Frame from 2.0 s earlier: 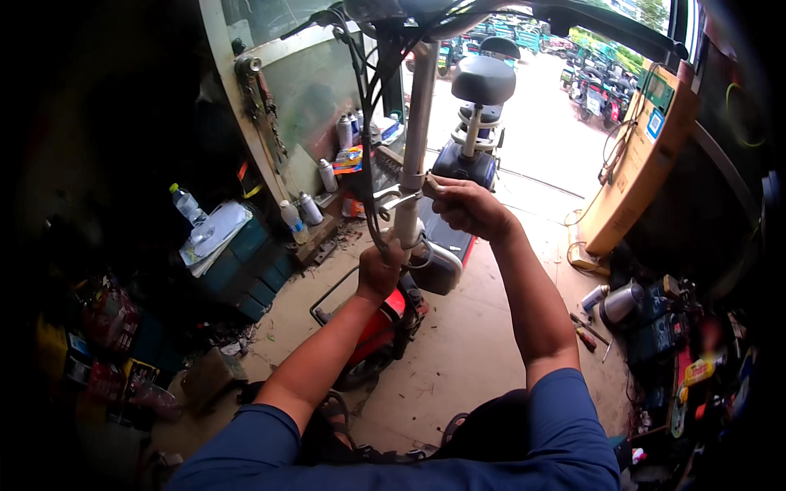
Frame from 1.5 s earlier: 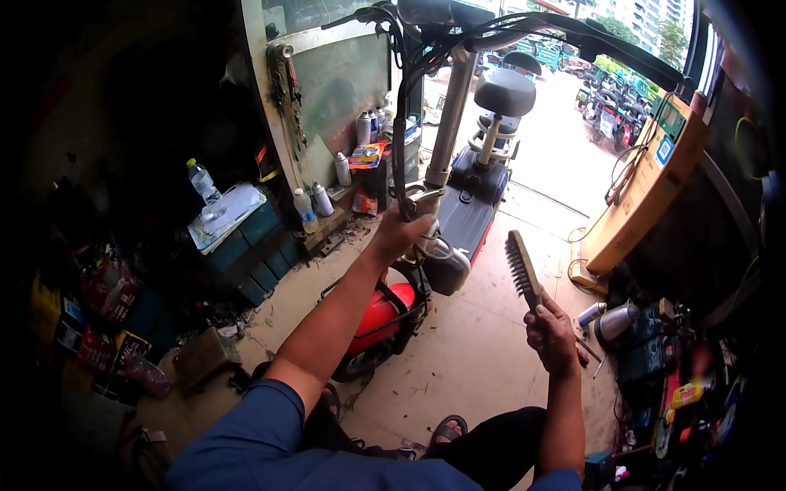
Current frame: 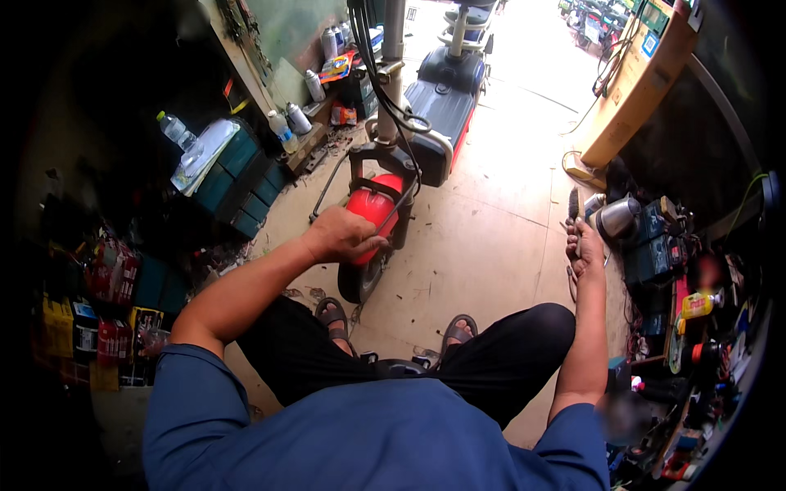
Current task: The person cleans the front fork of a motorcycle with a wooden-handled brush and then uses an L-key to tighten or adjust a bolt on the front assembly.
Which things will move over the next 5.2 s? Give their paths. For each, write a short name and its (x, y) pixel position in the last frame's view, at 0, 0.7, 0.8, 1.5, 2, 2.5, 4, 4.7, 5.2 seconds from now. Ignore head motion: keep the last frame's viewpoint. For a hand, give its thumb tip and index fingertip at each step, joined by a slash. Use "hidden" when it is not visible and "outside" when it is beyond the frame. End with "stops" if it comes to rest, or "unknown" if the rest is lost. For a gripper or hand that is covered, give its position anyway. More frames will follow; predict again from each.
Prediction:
wooden-handled wire brush: (576, 214) (555, 291) (575, 258) (414, 203) (413, 198) (415, 184) (410, 214) (408, 213) (410, 196)
left hand: (382, 243)/(358, 240) (383, 239)/(371, 222) (384, 237)/(377, 216) (395, 180)/(369, 183) (392, 178)/(381, 175) (393, 176)/(384, 179) (388, 178)/(380, 179) stops
right hand: (577, 219)/(574, 225) (554, 305)/(548, 307) (570, 278)/(562, 277) (409, 226)/(420, 210) (411, 230)/(412, 216) (413, 210)/(406, 204) (409, 233)/(410, 217) (407, 231)/(404, 224) (409, 223)/(405, 216)

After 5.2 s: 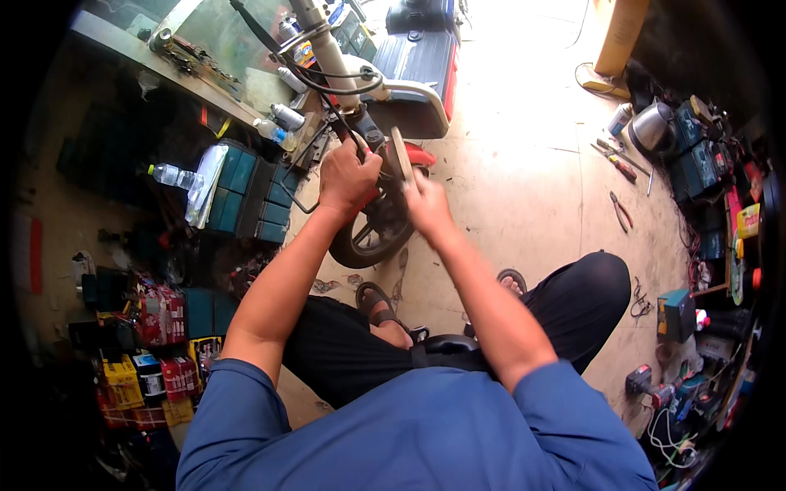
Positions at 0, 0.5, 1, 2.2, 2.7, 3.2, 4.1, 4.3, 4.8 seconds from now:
wooden-handled wire brush: (403, 161) (415, 193) (460, 194) (456, 198) (423, 179) (412, 159) (426, 141) (414, 152) (414, 165)
red and black electric scooter: (356, 118) (358, 122) (354, 118) (353, 124) (358, 128) (361, 121) (372, 116) (368, 120) (362, 121)
left hand: (373, 154)/(366, 154) (379, 151)/(366, 156) (379, 140)/(370, 145) (345, 162)/(326, 168) (399, 202)/(384, 208) (392, 194)/(378, 198) (387, 197)/(374, 204) stops
right hand: (409, 190)/(405, 183) (425, 224)/(432, 200) (454, 234)/(465, 214) (460, 228)/(452, 238) (417, 212)/(433, 193) (409, 182)/(420, 167) (410, 174)/(425, 158) (404, 188)/(418, 169) (409, 191)/(424, 172)

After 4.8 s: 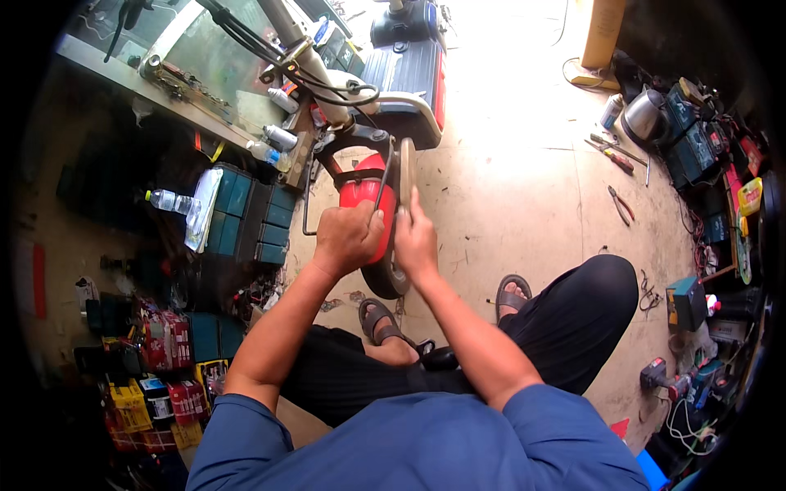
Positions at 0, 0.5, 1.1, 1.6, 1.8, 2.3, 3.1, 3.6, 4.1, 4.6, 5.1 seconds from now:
wooden-handled wire brush: (407, 177) (404, 194) (400, 181) (398, 174) (413, 154) (405, 173) (411, 194) (389, 175) (395, 179) (415, 199) (400, 186)
left hand: (379, 215)/(367, 222) (380, 214)/(367, 221) (379, 217)/(365, 223) (378, 218)/(363, 224) (378, 214)/(365, 220) (340, 222)/(334, 221) (345, 215)/(339, 219) (349, 213)/(341, 218) stops
right hand: (403, 203)/(417, 183) (401, 217)/(414, 196) (399, 210)/(412, 189) (398, 210)/(407, 192) (408, 186)/(418, 169) (404, 205)/(412, 182) (417, 233)/(428, 204) (419, 203)/(419, 178) (422, 203)/(425, 192) (425, 218)/(432, 211) (421, 213)/(427, 201)

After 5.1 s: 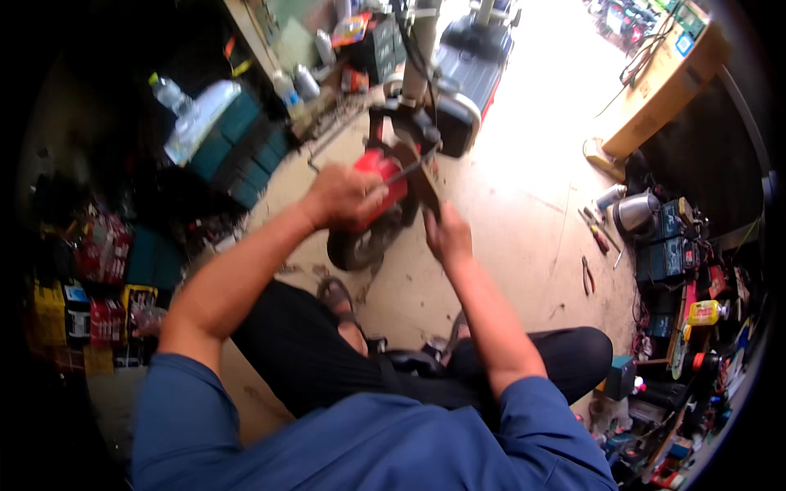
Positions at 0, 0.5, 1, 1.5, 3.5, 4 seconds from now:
wooden-handled wire brush: (420, 183) (412, 176) (427, 203) (402, 152) (440, 168) (455, 139)
left hand: (383, 194)/(368, 195) (380, 193)/(364, 195) (379, 192)/(363, 194) (380, 190)/(365, 192) (407, 199)/(389, 202) (414, 197)/(396, 201)
right hand: (430, 216)/(439, 207) (422, 210)/(432, 204) (426, 226)/(438, 225) (416, 205)/(428, 201) (434, 192)/(419, 215) (450, 168)/(427, 187)

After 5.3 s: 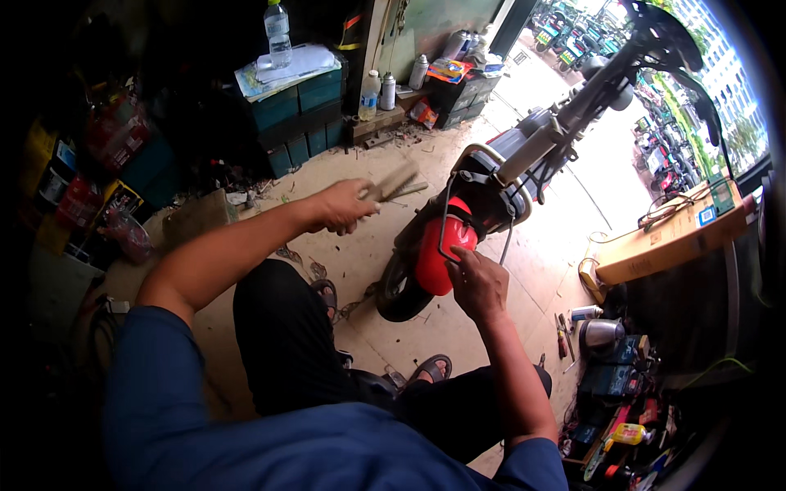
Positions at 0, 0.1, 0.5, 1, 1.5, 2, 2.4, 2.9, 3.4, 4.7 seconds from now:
wooden-handled wire brush: (391, 185) (404, 197) (440, 182) (437, 192) (439, 192) (444, 183) (436, 199) (441, 188) (448, 177) (430, 189)
left hand: (379, 207)/(377, 193) (387, 212)/(391, 201) (424, 195)/(428, 205) (423, 208)/(426, 194) (426, 218)/(422, 199) (427, 213)/(426, 195) (421, 228)/(417, 205) (429, 220)/(423, 194) (435, 219)/(427, 197) (414, 192)/(420, 201)

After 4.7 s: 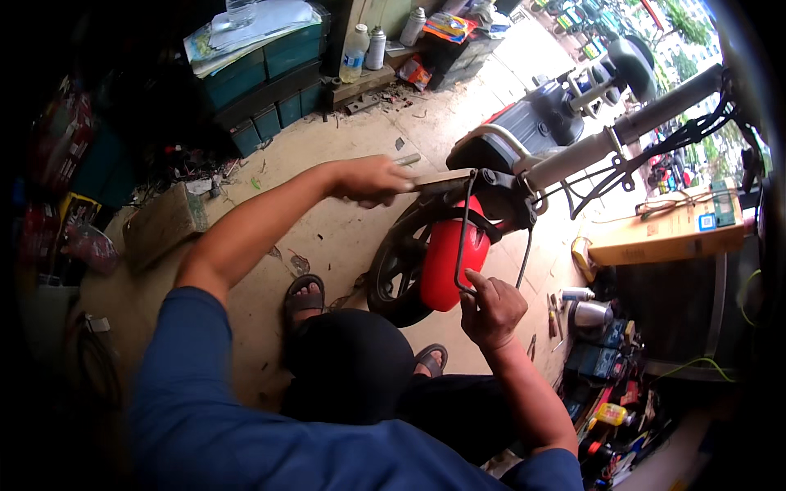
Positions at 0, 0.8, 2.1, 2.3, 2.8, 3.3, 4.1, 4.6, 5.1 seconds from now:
wooden-handled wire brush: (434, 179) (451, 169) (434, 184) (460, 165) (399, 206) (423, 199) (413, 197) (436, 204) (432, 199)
left hand: (414, 184)/(419, 192) (421, 192)/(430, 191) (419, 221)/(417, 186) (430, 207)/(427, 174) (376, 240)/(375, 201) (393, 219)/(410, 187) (376, 209)/(392, 179) (399, 217)/(420, 185) (411, 203)/(424, 175)

